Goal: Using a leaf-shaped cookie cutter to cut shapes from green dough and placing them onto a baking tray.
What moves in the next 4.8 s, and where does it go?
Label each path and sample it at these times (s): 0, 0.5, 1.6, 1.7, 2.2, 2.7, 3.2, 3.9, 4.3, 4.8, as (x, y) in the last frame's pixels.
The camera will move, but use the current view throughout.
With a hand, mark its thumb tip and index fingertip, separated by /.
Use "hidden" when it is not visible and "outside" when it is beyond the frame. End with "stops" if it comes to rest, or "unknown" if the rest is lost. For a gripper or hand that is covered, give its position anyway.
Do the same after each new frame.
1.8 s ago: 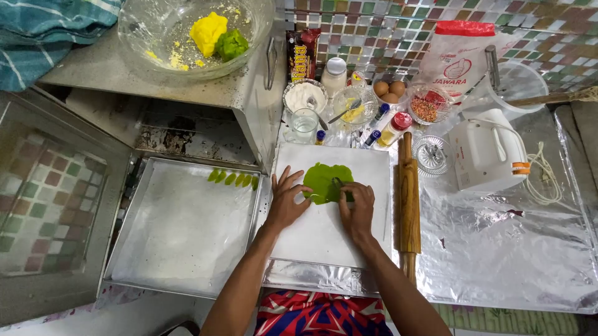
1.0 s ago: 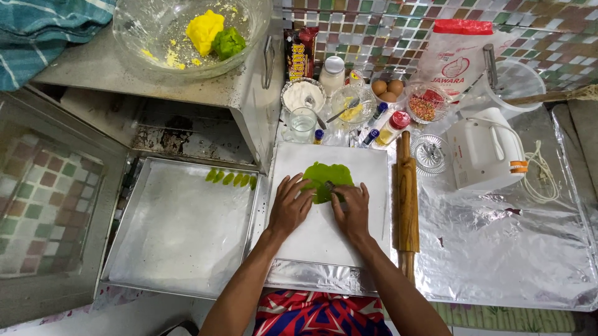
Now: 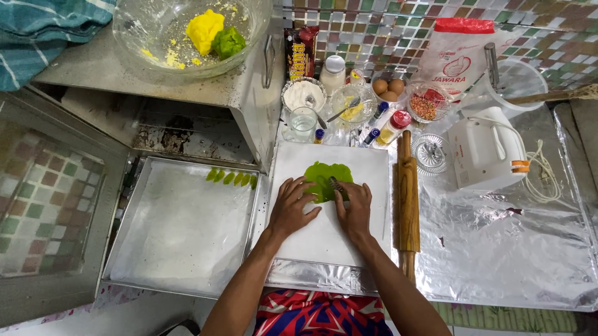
left hand: (319, 206)/(316, 199) (320, 202)/(316, 199) (309, 199)/(309, 200) (308, 196)/(306, 198) (309, 199)/(308, 199) (307, 198)/(307, 198) (297, 192)/(304, 187) (303, 197)/(309, 197) (311, 195)/(313, 194) (315, 195)/(311, 191)

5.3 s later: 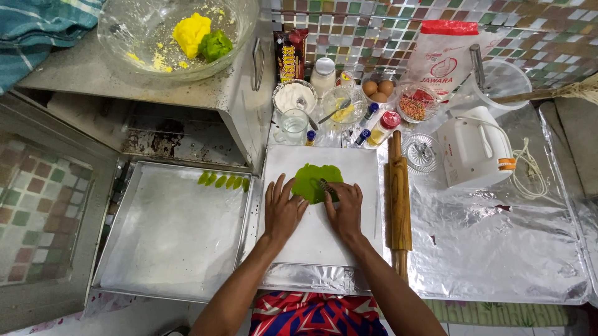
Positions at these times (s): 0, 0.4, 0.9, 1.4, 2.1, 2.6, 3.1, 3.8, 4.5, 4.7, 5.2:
green dough leaf cutout: hidden hidden hidden hidden hidden (313, 199) (310, 199) (310, 199) (300, 200) (303, 199) (313, 197)
left hand: (308, 199)/(299, 199) (304, 198)/(303, 199) (308, 199)/(309, 195) (309, 202)/(310, 191) (308, 205)/(310, 200) (313, 204)/(313, 202) (306, 198)/(307, 194) (307, 198)/(307, 192) (299, 196)/(300, 183) (297, 191)/(300, 181) (308, 194)/(308, 181)
right hand: (327, 192)/(327, 185) (327, 193)/(327, 184) (327, 193)/(327, 185) (325, 193)/(326, 185) (322, 196)/(324, 184) (322, 197)/(325, 184) (325, 200)/(319, 188) (317, 202)/(316, 200) stops

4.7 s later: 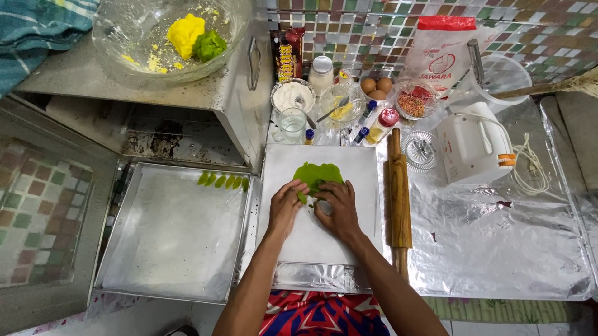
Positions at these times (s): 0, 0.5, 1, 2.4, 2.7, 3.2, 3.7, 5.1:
green dough leaf cutout: (303, 198) (312, 195) (316, 199) (226, 195) (213, 187) (194, 176) stops
left hand: (296, 190)/(299, 180) (307, 192)/(307, 179) (313, 201)/(315, 193) (236, 193)/(234, 187) (221, 187)/(220, 183) (188, 178)/(190, 175) (191, 179)/(195, 176) (187, 181)/(196, 175)

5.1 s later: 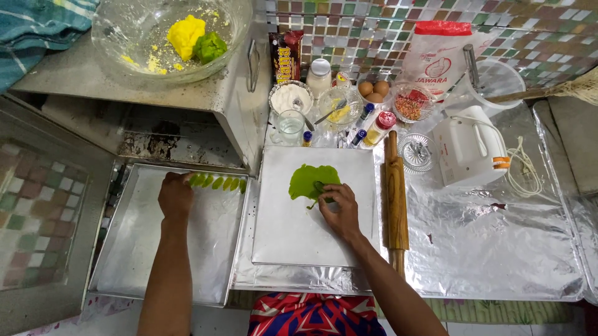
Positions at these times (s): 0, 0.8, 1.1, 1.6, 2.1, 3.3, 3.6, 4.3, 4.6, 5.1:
leaf-shaped metal cookie cutter: (319, 187) (319, 187) (319, 188) (318, 194) (326, 197) (334, 198) (333, 197) (323, 196) stops
left hand: (184, 182)/(193, 177) (299, 200)/(302, 192) (295, 199)/(295, 195) (302, 204)/(296, 204) (314, 212)/(314, 198) (311, 213)/(317, 205) (311, 213)/(317, 203) (311, 213)/(314, 196) stops
right hand: (321, 199)/(321, 197) (328, 195)/(328, 186) (325, 197)/(322, 192) (324, 200)/(321, 197) (328, 199)/(325, 200) (332, 196)/(329, 192) (332, 197)/(329, 191) (330, 202)/(324, 192) stops

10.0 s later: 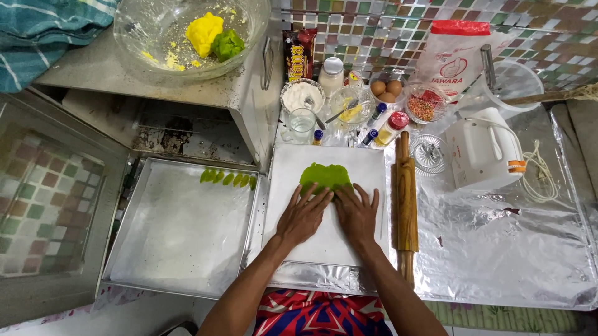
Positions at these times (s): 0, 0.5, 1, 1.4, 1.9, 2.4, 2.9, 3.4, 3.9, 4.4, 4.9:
leaf-shaped metal cookie cutter: hidden hidden hidden (336, 198) (334, 197) (334, 197) (334, 197) (338, 198) (336, 216) (332, 222) (332, 222)
left hand: (323, 210)/(334, 195) (324, 211)/(333, 195) (323, 209)/(333, 196) (322, 209)/(329, 192) (321, 208)/(326, 195) (322, 207)/(327, 194) (322, 207)/(326, 191) (322, 210)/(332, 199) (325, 208)/(326, 195) (324, 203)/(321, 198) (327, 200)/(326, 196)
right hand: (336, 200)/(336, 193) (332, 211)/(333, 193) (335, 215)/(332, 193) (340, 209)/(346, 185) (342, 211)/(342, 196) (344, 213)/(342, 196) (341, 210)/(345, 192) (341, 208)/(344, 196) (344, 217)/(343, 216) (348, 214)/(344, 213) (349, 214)/(345, 212)

